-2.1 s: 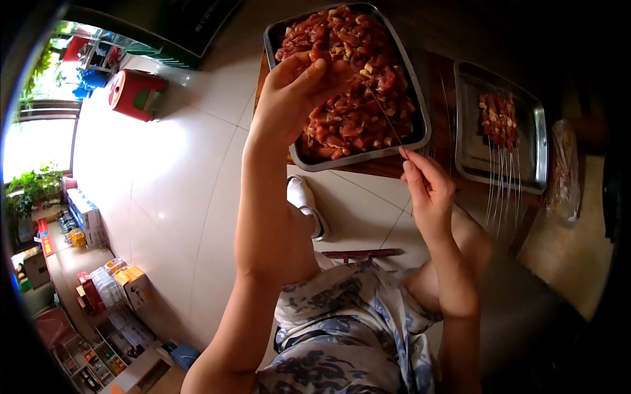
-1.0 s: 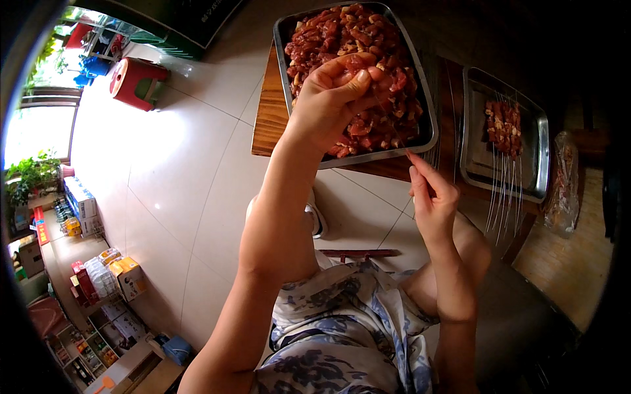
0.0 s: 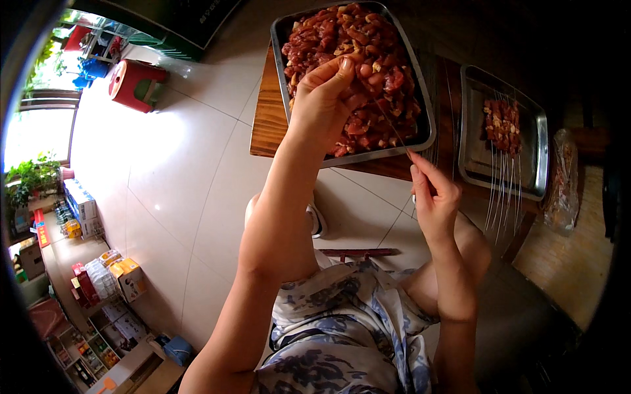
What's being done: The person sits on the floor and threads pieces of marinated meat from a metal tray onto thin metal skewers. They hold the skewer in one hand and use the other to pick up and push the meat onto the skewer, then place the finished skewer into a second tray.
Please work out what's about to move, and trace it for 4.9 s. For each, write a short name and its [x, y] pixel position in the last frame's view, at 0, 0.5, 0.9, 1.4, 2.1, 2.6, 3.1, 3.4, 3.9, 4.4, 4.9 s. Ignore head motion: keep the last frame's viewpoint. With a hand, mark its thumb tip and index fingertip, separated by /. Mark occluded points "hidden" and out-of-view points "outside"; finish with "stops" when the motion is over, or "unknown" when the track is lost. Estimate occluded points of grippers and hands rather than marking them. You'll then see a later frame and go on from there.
thin metal skewer: [388, 120] [411, 101] [415, 104] [388, 116] [384, 123] [387, 121] [389, 122] [392, 121] [388, 115] [404, 108] [406, 110]
red meat piece: [354, 63] [422, 125] [424, 125] [401, 136] [398, 143] [401, 142] [403, 144] [404, 143] [403, 134] [417, 126] [418, 127]
pale fat piece: hidden hidden hidden [352, 79] [348, 73] [353, 76] hidden hidden hidden [405, 107] [407, 110]
red meat piece: hidden hidden hidden [344, 66] [340, 61] [346, 63] [348, 67] [354, 67] [388, 100] [398, 86] [400, 90]
left hand: [346, 63]/[360, 63] [412, 130]/[415, 118] [371, 85]/[378, 78] [337, 63]/[350, 65] [335, 58]/[341, 50] [345, 61]/[349, 53] [354, 63]/[358, 56] [352, 64]/[361, 57] [386, 95]/[393, 91] [344, 69]/[342, 54] [358, 95]/[365, 88]
right hand: [416, 168]/[413, 151] [432, 160]/[431, 162] [436, 160]/[432, 160] [417, 168]/[414, 168] [415, 175]/[414, 173] [418, 175]/[417, 175] [421, 174]/[419, 175] [420, 173]/[416, 172] [415, 163]/[412, 162] [429, 159]/[426, 159] [432, 162]/[428, 161]

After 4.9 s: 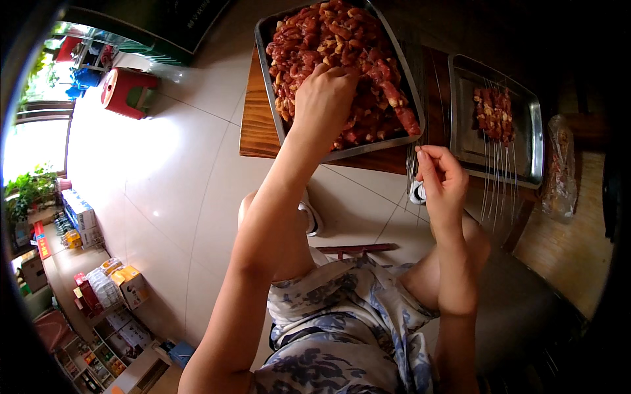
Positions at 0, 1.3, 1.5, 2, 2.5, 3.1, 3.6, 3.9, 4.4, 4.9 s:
thin metal skewer: [393, 102] [384, 112] [384, 113] [386, 111] [390, 110] [483, 98] [493, 137] stops
thin metal skewer: hidden hidden hidden hidden hidden hidden [439, 101] [440, 104] [439, 104] [374, 154]
red meat piece: [406, 119] [394, 130] [394, 131] [397, 128] [399, 127] [486, 120] hidden hidden hidden hidden
pale fat piece: [393, 102] [386, 114] [386, 114] [386, 111] hidden hidden hidden hidden hidden hidden
red meat piece: [385, 83] [377, 101] [378, 102] [382, 98] [386, 99] [482, 92] hidden hidden hidden hidden
red meat piece: hidden [365, 64] [369, 67] [372, 64] [375, 66] [474, 68] hidden hidden hidden hidden
left hand: [344, 90]/[351, 82] [340, 59]/[348, 55] [347, 60]/[354, 63] [352, 59]/[356, 53] [363, 65]/[356, 61] [386, 103]/[375, 74] [362, 77]/[358, 63] [356, 75]/[354, 62] [350, 72]/[351, 60] [336, 57]/[361, 46]
right hand: [422, 153]/[418, 153] [411, 162]/[408, 161] [410, 161]/[408, 161] [411, 161]/[408, 161] [411, 160]/[409, 160] [490, 136]/[492, 132] [419, 150]/[428, 153] [425, 145]/[433, 149] [423, 146]/[432, 149] [396, 185]/[402, 183]

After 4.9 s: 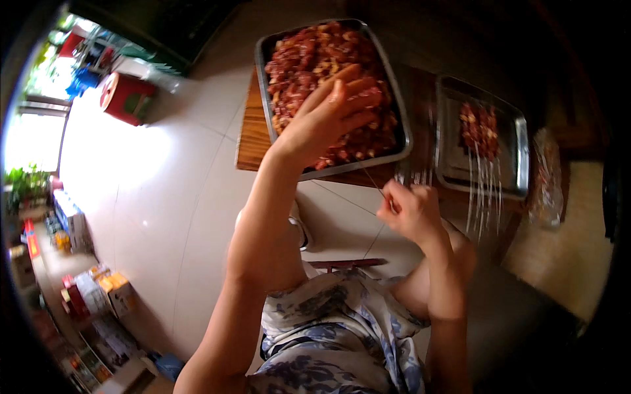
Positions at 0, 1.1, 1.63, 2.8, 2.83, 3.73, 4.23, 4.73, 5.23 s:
thin metal skewer: [366, 170] [389, 121] [362, 128] [372, 136] [372, 136] [386, 116] [386, 123] [369, 132] [370, 133]
red meat piece: hidden [308, 93] [340, 87] [339, 94] [338, 94] [401, 144] [395, 144] [383, 152] [384, 155]
left hand: [335, 80]/[357, 69] [311, 99]/[311, 88] [335, 85]/[336, 72] [348, 96]/[348, 82] [347, 94]/[347, 80] [395, 137]/[393, 118] [330, 105]/[330, 96] [328, 83]/[338, 80] [337, 96]/[345, 92]
right hand: [386, 200]/[391, 198] [404, 177]/[395, 174] [394, 181]/[389, 168] [398, 181]/[392, 168] [398, 181]/[392, 168] [410, 174]/[405, 167] [406, 172]/[402, 168] [399, 180]/[395, 173] [400, 180]/[394, 175]

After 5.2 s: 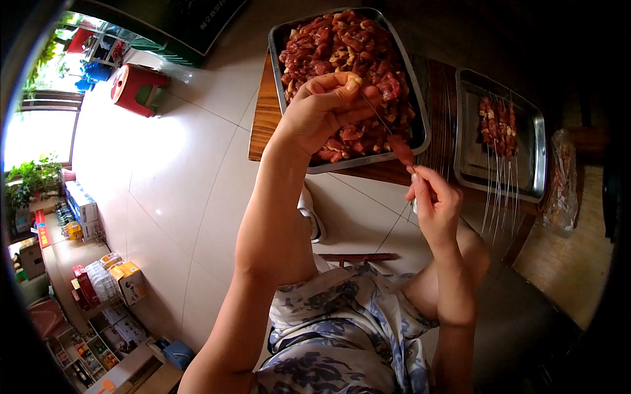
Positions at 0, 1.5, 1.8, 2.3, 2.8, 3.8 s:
thin metal skewer: [385, 126] [410, 111] [396, 114] [393, 118] [393, 122] [389, 125]
red meat piece: [400, 150] [421, 142] [410, 144] [407, 147] [406, 150] [405, 152]
pale fat piece: [354, 81] [415, 126] [403, 128] [399, 131] [397, 134] [396, 136]
red meat piece: hidden hidden hidden [345, 86] [340, 74] [350, 69]
left hand: [352, 86]/[360, 82] [372, 102]/[376, 87] [325, 85]/[333, 73] [340, 91]/[349, 68] [346, 76]/[345, 62] [340, 66]/[344, 54]
right hand: [416, 176]/[410, 171] [428, 168]/[421, 163] [419, 169]/[412, 163] [416, 172]/[410, 165] stops

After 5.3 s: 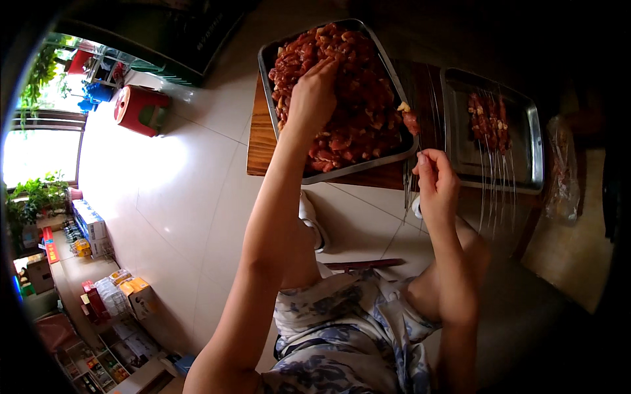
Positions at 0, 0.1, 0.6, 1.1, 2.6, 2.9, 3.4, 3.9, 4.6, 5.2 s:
thin metal skewer: [403, 105] [400, 105] [390, 107] [382, 112] [376, 125] stops
red meat piece: [410, 122] [407, 122] [400, 126] [393, 129] [387, 145] stops
pale fat piece: [403, 106] [401, 107] [392, 112] [385, 114] [380, 131] [380, 129] [378, 133] [381, 132] stops
red meat piece with fat: hidden hidden hidden [326, 90] [352, 86] [339, 78] [343, 76] [345, 77] [346, 80] [368, 94]
left hand: [328, 79]/[339, 59] [335, 80]/[347, 64] [318, 113]/[318, 100] [324, 101]/[323, 90] [350, 90]/[350, 72] [324, 76]/[331, 63] [319, 76]/[326, 71] [332, 78]/[341, 77] [338, 81]/[350, 77] [354, 93]/[369, 91]
right hand: [421, 156]/[421, 158] [421, 157]/[419, 158] [415, 162]/[414, 161] [409, 163]/[407, 162] [404, 174]/[403, 170] [406, 172]/[404, 168] [405, 174]/[404, 170] [406, 174]/[404, 170] [403, 171]/[398, 169] [401, 171]/[397, 169]

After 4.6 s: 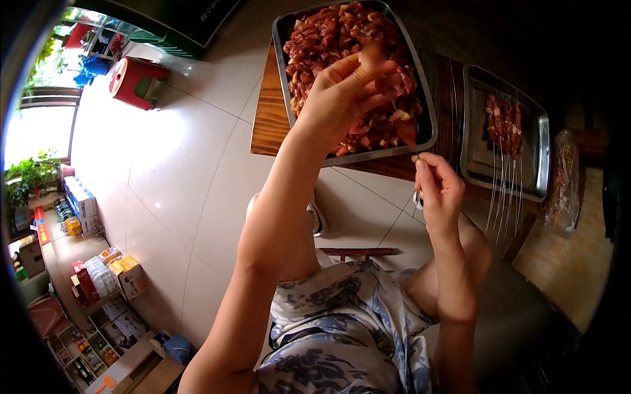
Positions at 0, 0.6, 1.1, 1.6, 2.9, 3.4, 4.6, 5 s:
thin metal skewer: [397, 111] [397, 111] [399, 100] [398, 106] [421, 102] [419, 101] [399, 108] [400, 108]
red meat piece: [406, 132] [406, 132] [408, 130] [411, 129] [427, 123] [426, 122] [412, 132] [413, 130]
pale fat piece: [399, 116] [400, 116] [404, 113] [407, 111] [422, 104] [420, 103] [402, 114] [402, 113]
red meat piece with fat: [373, 61] [394, 80] [402, 88] [396, 87] [416, 84] [414, 82] [393, 96] [394, 93]
red meat piece: hidden hidden hidden hidden hidden [333, 57] [351, 55] [348, 58]
left hand: [365, 61]/[376, 59] [379, 76]/[394, 76] [411, 117]/[417, 110] [400, 94]/[404, 84] [357, 81]/[356, 71] [330, 60]/[330, 46] [341, 57]/[338, 35] [339, 58]/[338, 37]
right hand: [420, 164]/[415, 161] [418, 163]/[414, 161] [421, 158]/[414, 158] [420, 161]/[414, 159] [432, 159]/[428, 156] [431, 160]/[426, 158] [423, 166]/[420, 165] [424, 165]/[421, 164]

